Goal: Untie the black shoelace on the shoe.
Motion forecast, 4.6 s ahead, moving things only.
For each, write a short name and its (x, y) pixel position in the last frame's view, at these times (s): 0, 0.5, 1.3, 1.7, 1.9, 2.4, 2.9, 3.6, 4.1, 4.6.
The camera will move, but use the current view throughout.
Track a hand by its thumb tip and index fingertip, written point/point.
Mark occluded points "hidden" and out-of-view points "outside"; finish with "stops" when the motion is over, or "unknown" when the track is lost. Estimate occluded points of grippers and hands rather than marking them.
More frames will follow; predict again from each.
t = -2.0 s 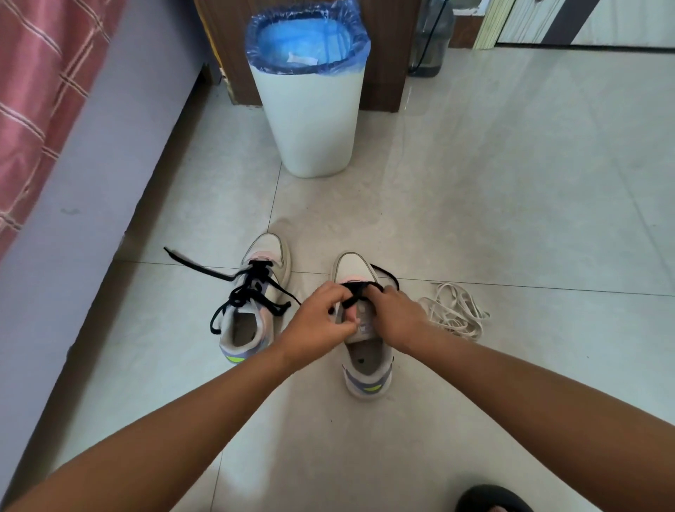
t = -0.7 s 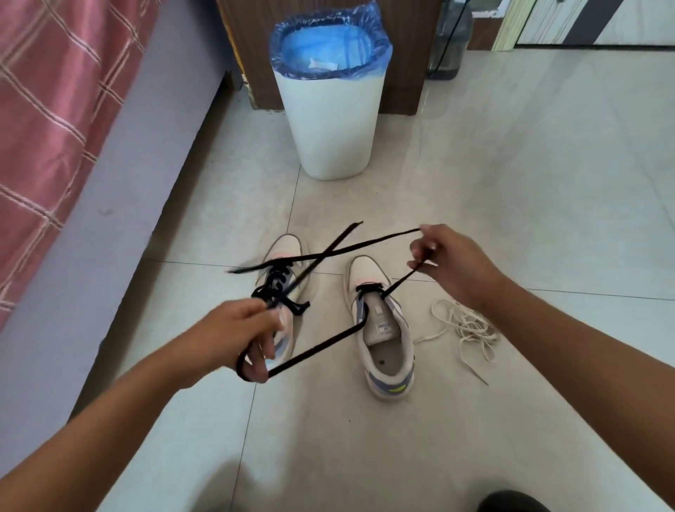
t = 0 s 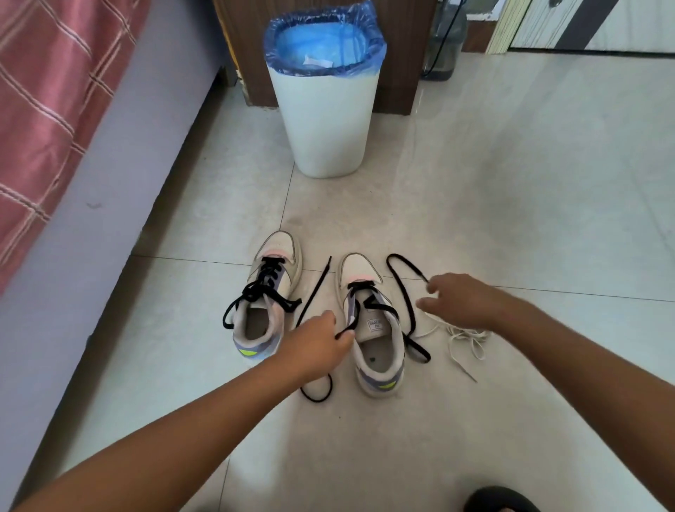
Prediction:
white and lavender sneaker: (371, 327) (368, 339) (372, 336) (373, 336) (371, 336) (370, 333) (366, 335) (366, 338) stops
black shoelace: (369, 300) (369, 300) (398, 332) (399, 329) (397, 329) (401, 315) (398, 320) (400, 317) (398, 313) (394, 318)
left hand: (347, 328)/(332, 322) (340, 306)/(340, 295) (340, 309)/(340, 301) (339, 311)/(340, 301) (338, 312)/(339, 301) (337, 314)/(332, 312) (331, 318)/(333, 311) (325, 324)/(335, 307) (323, 326)/(328, 314) (322, 323)/(327, 315)
right hand: (416, 298)/(427, 296) (396, 297)/(393, 292) (409, 307)/(408, 311) (415, 305)/(411, 305) (410, 306)/(394, 297) (427, 293)/(425, 289) (435, 312)/(419, 311) (418, 294)/(404, 279) (480, 268)/(468, 267) (411, 290)/(401, 294)

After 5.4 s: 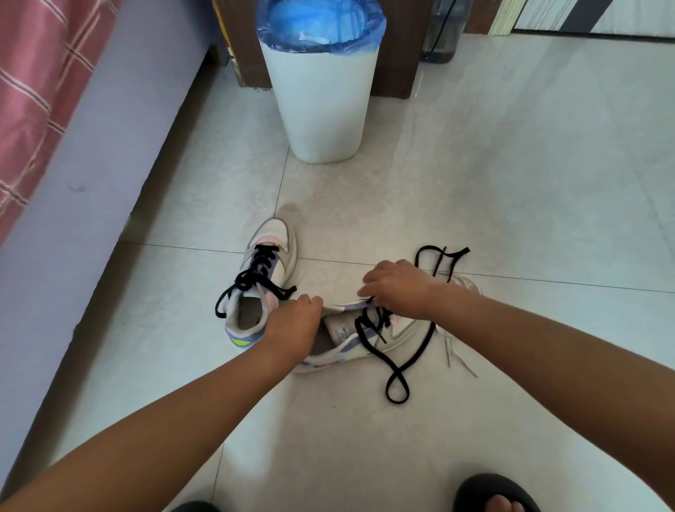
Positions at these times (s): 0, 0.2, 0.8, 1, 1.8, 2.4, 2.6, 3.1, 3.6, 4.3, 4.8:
black shoelace: (380, 319) (378, 316) (382, 303) (378, 296) (377, 292) (380, 288) (379, 287) (380, 284) (383, 281) (394, 267) (387, 269)
left hand: (308, 315)/(312, 304) (306, 316)/(312, 305) (326, 324)/(315, 322) (326, 324)/(319, 322) (319, 329)/(321, 323) (319, 334)/(323, 320) (318, 335)/(322, 320) (320, 336)/(322, 318) (321, 331)/(322, 314) (303, 333)/(307, 317) (305, 332)/(308, 318)
right hand: (372, 293)/(357, 286) (387, 277)/(378, 280) (375, 314)/(381, 319) (370, 300)/(378, 304) (368, 297)/(377, 313) (378, 288)/(386, 301) (383, 293)/(385, 295) (382, 281)/(387, 299) (381, 289)/(384, 308) (459, 216)/(463, 211) (365, 296)/(374, 299)

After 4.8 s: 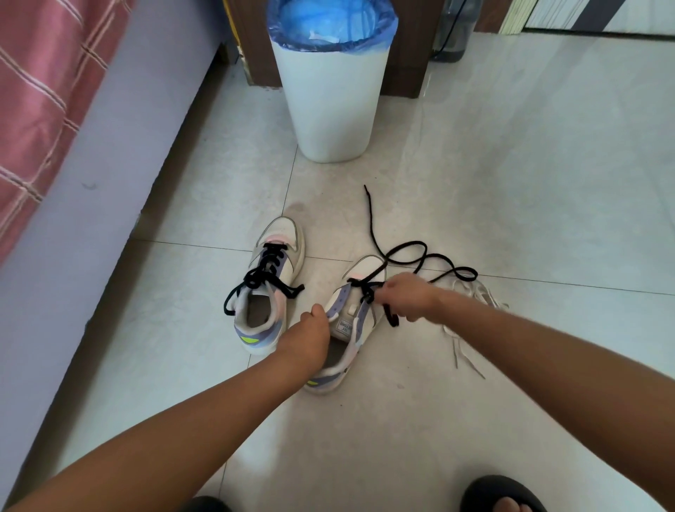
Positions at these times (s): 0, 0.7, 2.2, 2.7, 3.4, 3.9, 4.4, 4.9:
white and lavender sneaker: (347, 324) (348, 323) (360, 341) (357, 338) (357, 336) (370, 322) (397, 299) (419, 307)
black shoelace: (395, 269) (390, 266) (374, 264) (367, 264) (391, 274) (380, 287) (387, 258) (333, 224)
left hand: (313, 330)/(315, 316) (312, 330)/(316, 315) (338, 305)/(356, 307) (336, 307)/(345, 290) (344, 291)/(343, 280) (339, 275)/(349, 265) (345, 242)/(355, 243) (200, 104)/(202, 88)
right hand: (373, 295)/(382, 299) (403, 260)/(401, 273) (362, 312)/(372, 297) (339, 287)/(339, 295) (386, 318)/(390, 310) (398, 335)/(410, 312) (428, 309)/(437, 304) (454, 322)/(464, 318)

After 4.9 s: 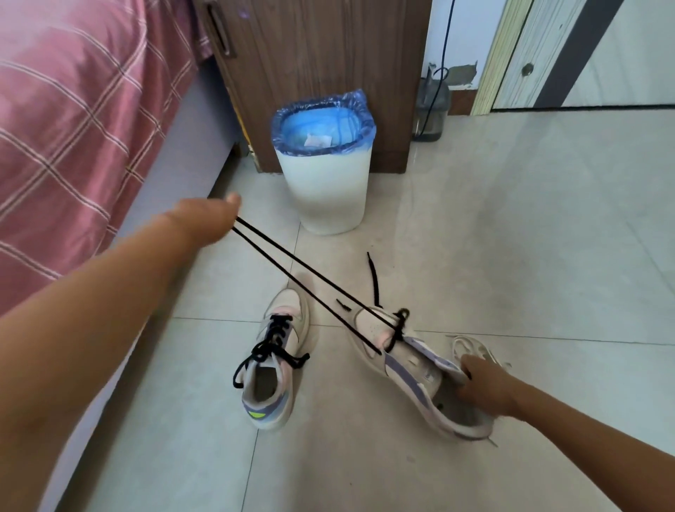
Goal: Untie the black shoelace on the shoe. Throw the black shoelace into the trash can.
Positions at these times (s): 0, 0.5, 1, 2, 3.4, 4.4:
white and lavender sneaker: (418, 373) (418, 377) (410, 371) (420, 369) (391, 375) (391, 375)
black shoelace: (332, 296) (381, 331) (382, 333) (237, 210) (378, 236) (318, 143)
left hand: (217, 206)/(219, 192) (335, 354)/(340, 305) (341, 349)/(360, 332) (160, 144)/(179, 159) (307, 277)/(298, 277) (256, 332)/(256, 325)
right hand: (456, 385)/(464, 382) (452, 385)/(463, 383) (443, 379)/(454, 374) (461, 384)/(456, 363) (381, 168)/(379, 197) (343, 181)/(330, 180)

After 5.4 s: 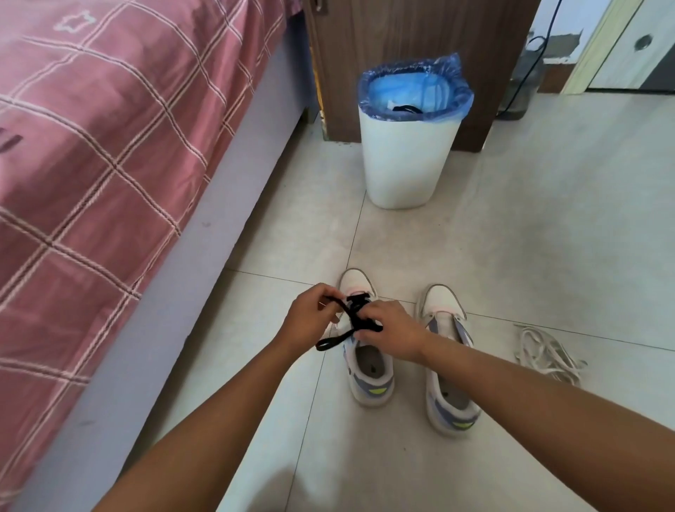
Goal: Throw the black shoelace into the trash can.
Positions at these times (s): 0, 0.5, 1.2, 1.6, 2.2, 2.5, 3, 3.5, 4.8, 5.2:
white and lavender sneaker: (365, 340) (365, 340) (365, 340) (365, 340) (370, 346) (376, 347) (372, 349) (373, 351) (385, 338) (390, 329)
black shoelace: (353, 318) (362, 315) (368, 322) (363, 317) (369, 318) (380, 310) (376, 318) (373, 320) (368, 298) (390, 295)
left hand: (334, 303)/(343, 299) (335, 302)/(350, 303) (331, 298)/(334, 311) (232, 157)/(230, 171) (376, 336)/(368, 295) (362, 359)/(364, 317) (371, 344)/(369, 323) (352, 343)/(364, 330) (320, 278)/(328, 292) (300, 293)/(295, 314)
right hand: (355, 330)/(358, 328) (372, 301)/(367, 308) (382, 303)/(374, 311) (381, 307)/(378, 318) (378, 305)/(370, 314) (427, 205)/(420, 208) (388, 344)/(389, 314) (393, 343)/(390, 328) (398, 321)/(412, 316) (491, 245)/(496, 266)

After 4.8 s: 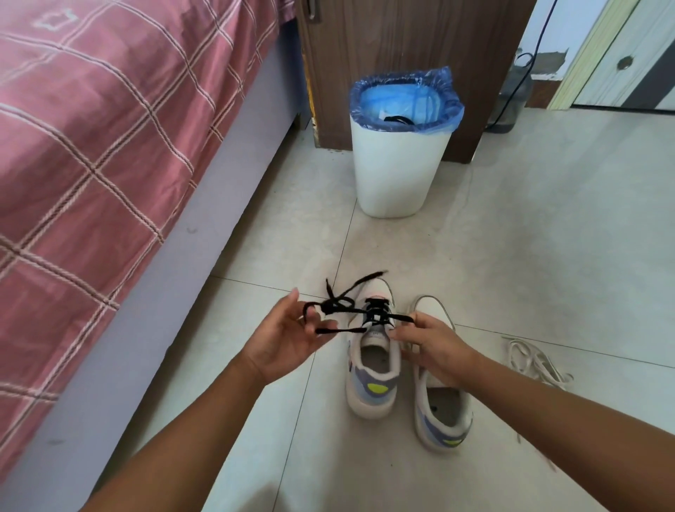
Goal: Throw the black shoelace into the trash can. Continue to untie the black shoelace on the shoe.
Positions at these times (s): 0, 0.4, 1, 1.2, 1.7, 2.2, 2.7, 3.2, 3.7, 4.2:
black shoelace: (356, 309) (379, 306) (381, 332) (381, 332) (381, 332) (381, 332) (379, 328) (376, 327) (373, 332) (366, 329)
white trash can with blue liner: (401, 143) (401, 143) (401, 143) (402, 140) (354, 160) (274, 206) stops
left hand: (307, 290)/(315, 304) (287, 304)/(281, 326) (360, 168)/(358, 182) (370, 110)/(358, 132) (325, 146)/(312, 145) (235, 218)/(245, 227) (379, 346)/(379, 325) (375, 332)/(362, 338) (361, 321)/(364, 310) (347, 337)/(340, 326)
right hand: (386, 334)/(401, 329) (480, 257)/(485, 279) (456, 134)/(460, 150) (431, 109)/(452, 120) (385, 139)/(400, 134) (331, 200)/(340, 197) (392, 348)/(398, 335) (381, 335)/(391, 336) (377, 350)/(380, 332) (389, 348)/(380, 332)

